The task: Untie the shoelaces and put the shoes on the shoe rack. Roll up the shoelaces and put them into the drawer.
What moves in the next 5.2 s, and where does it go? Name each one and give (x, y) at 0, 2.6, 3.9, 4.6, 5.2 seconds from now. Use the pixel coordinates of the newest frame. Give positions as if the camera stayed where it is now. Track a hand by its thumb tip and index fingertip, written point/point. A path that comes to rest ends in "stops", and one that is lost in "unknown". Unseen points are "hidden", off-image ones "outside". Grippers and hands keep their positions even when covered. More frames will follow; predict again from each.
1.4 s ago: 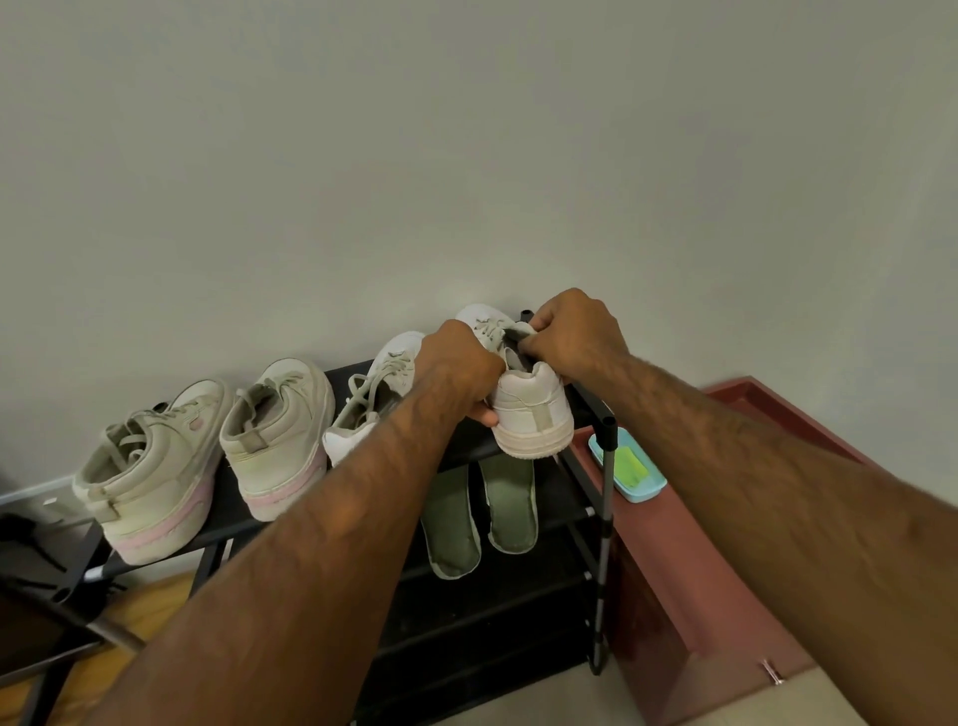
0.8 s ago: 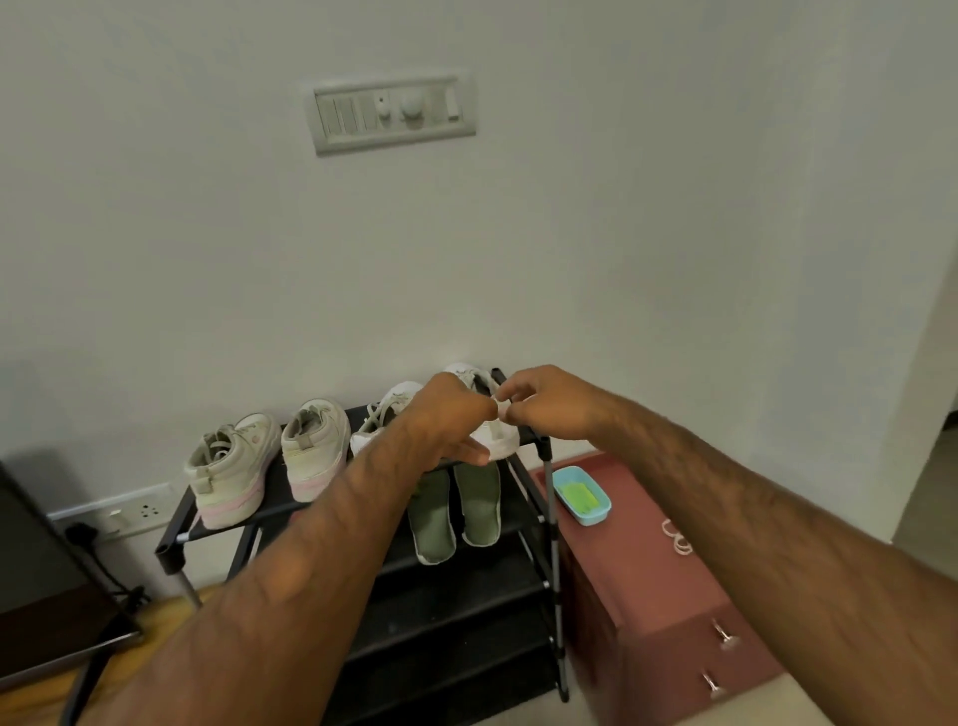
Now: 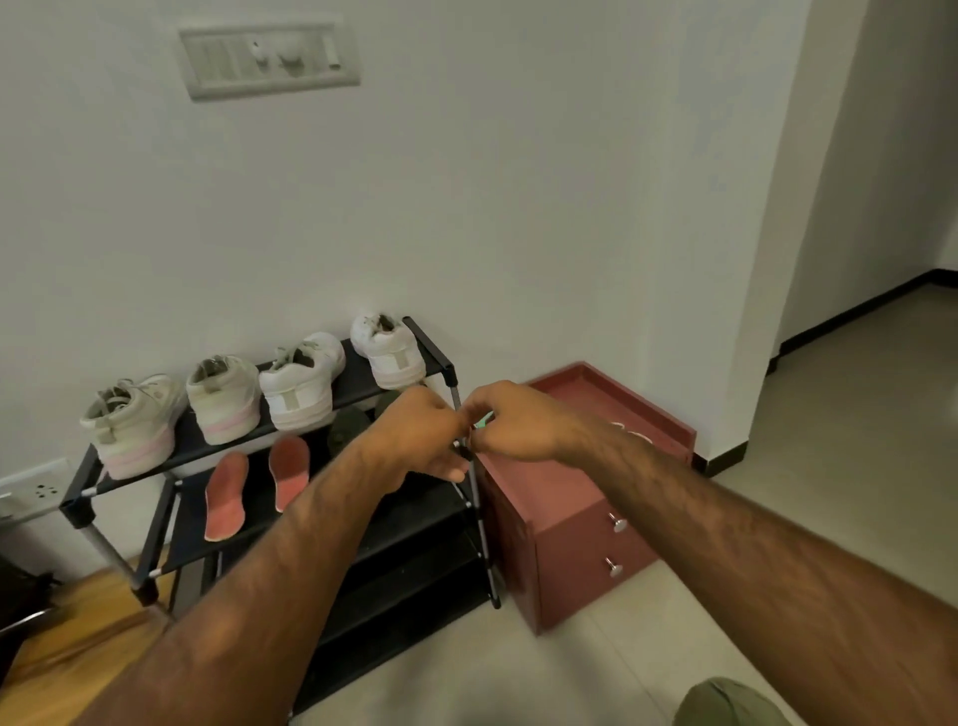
red wooden drawer: (596, 524) (630, 537) (652, 554) stops
left hand: (462, 440)/(467, 441) (682, 555)/(669, 575) (721, 639)/(715, 631) (629, 523)/(634, 517) (588, 458)/(594, 446)
right hand: (473, 441)/(460, 432) (666, 591)/(656, 567) (725, 652)/(707, 604) (632, 535)/(616, 517) (586, 445)/(592, 456)

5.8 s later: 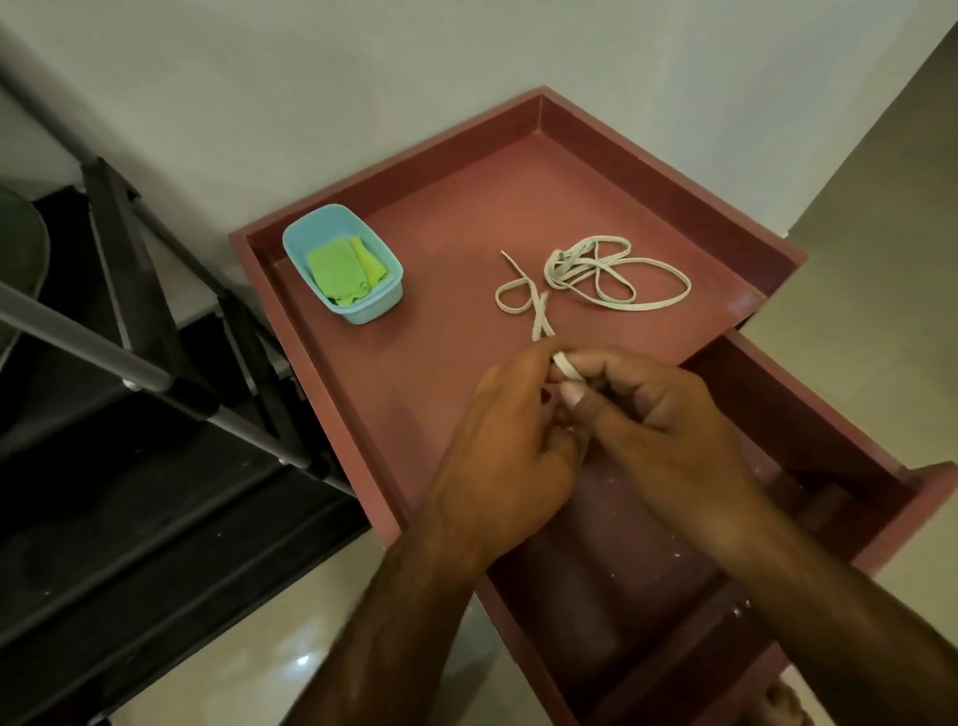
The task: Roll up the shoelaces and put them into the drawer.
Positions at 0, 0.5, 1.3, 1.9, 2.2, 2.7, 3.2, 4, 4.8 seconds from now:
white shoelace: (542, 326) (546, 343) (537, 337) (524, 394) (462, 474) (462, 376) (512, 457) (475, 397) (654, 484)
left hand: (569, 421)/(582, 354) (548, 445)/(565, 356) (464, 296)/(522, 306) (534, 394)/(524, 474) (445, 341)/(480, 369) (462, 330)/(506, 331) (545, 413)/(502, 507) (488, 349)/(466, 446) (621, 469)/(651, 474)
right hand: (572, 387)/(547, 365) (555, 399)/(545, 425) (525, 396)/(529, 432) (525, 366)/(528, 378) (483, 485)/(490, 519) (502, 410)/(496, 446) (559, 337)/(542, 366) (513, 420)/(472, 413) (647, 450)/(637, 450)

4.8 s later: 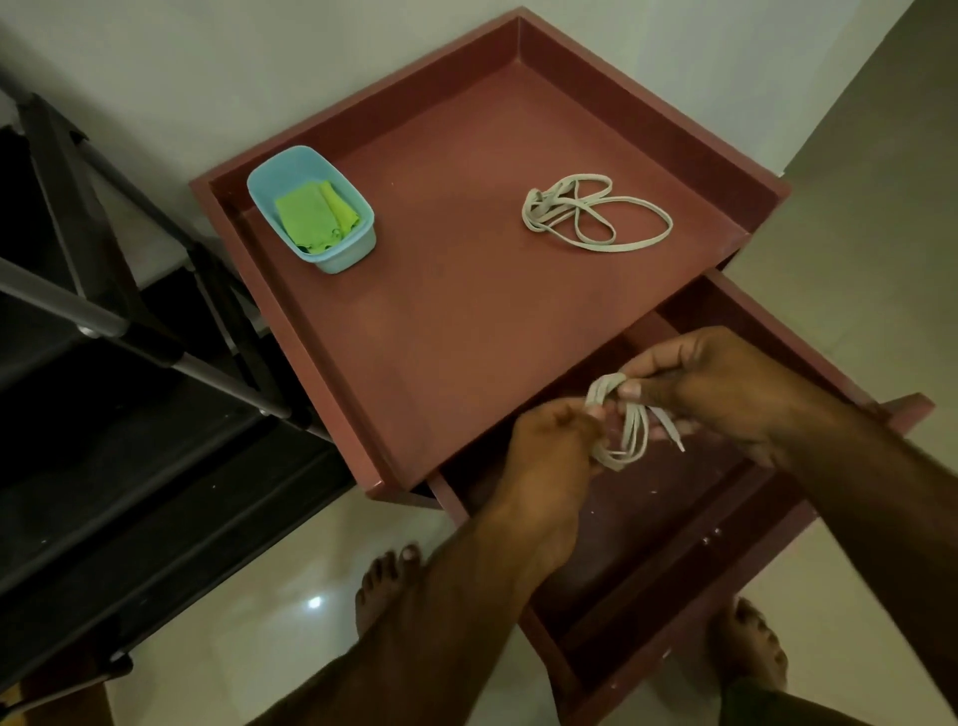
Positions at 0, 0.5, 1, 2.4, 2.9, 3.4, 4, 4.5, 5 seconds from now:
white shoelace: (623, 419) hidden hidden (565, 446) stops
white shoelace: (590, 214) (590, 214) (590, 214) (515, 267) (519, 272) (528, 291) (503, 309) (480, 375) (499, 363)

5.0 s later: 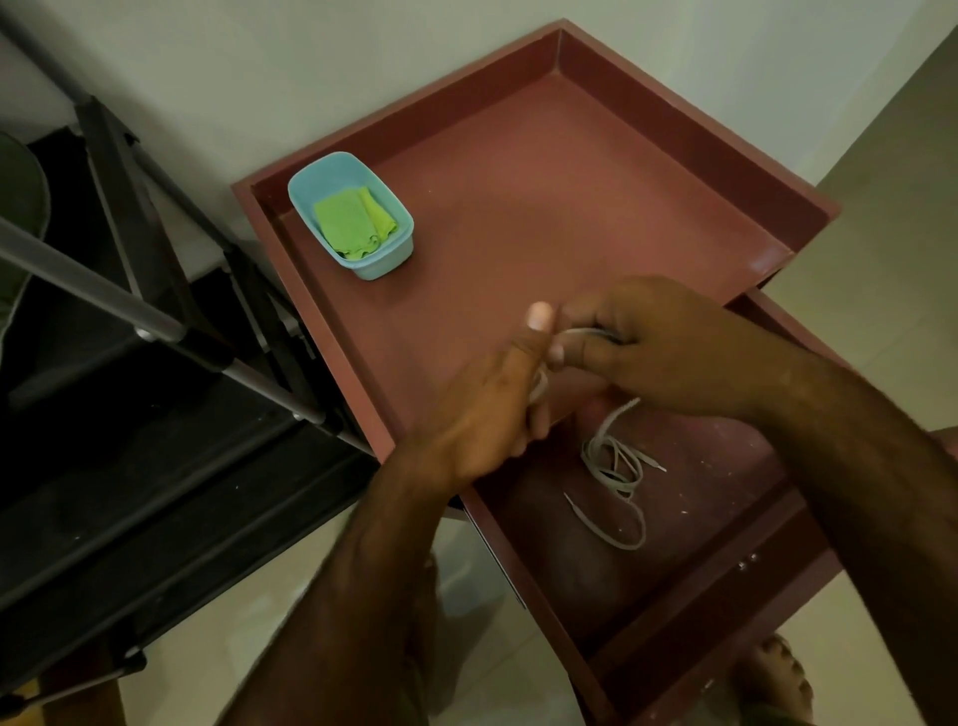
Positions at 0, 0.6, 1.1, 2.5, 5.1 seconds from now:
white shoelace: (542, 377) (510, 343) (489, 321) (477, 310) (717, 428)
left hand: (536, 303)/(543, 430) (480, 268)/(556, 336) (452, 256)/(543, 286) (450, 253)/(495, 364) (754, 399)/(786, 414)
right hand: (545, 347)/(564, 378) (546, 387)/(550, 425) (542, 392)/(542, 421) (548, 357)/(505, 375) (719, 409)/(709, 427)

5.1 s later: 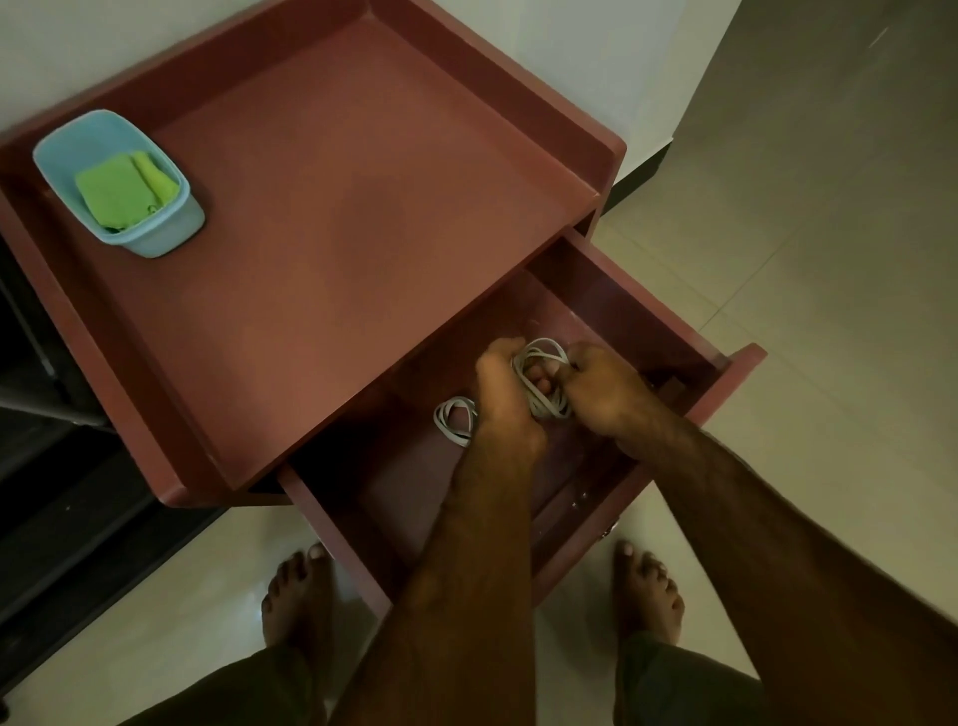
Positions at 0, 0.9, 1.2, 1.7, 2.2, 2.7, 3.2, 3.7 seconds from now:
red wooden drawer: (509, 434) (509, 434) (509, 434) (513, 447) (454, 394) (449, 378) (444, 367) (419, 384)
white shoelace: (543, 377) (528, 362) (532, 368) (532, 368) (532, 368) hidden hidden hidden
left hand: (566, 344)/(589, 355) (493, 384)/(520, 390) (522, 504)/(547, 505) (518, 593)/(569, 599) (412, 479)/(461, 491) (381, 454)/(425, 459) (392, 451)/(395, 420) (400, 442)/(390, 407)
right hand: (549, 359)/(541, 377) (570, 349)/(560, 339) (606, 381)/(596, 379) (624, 482)/(623, 487) (526, 386)/(532, 397) (497, 354)/(508, 367) (484, 359)/(475, 336) (450, 360)/(432, 344)

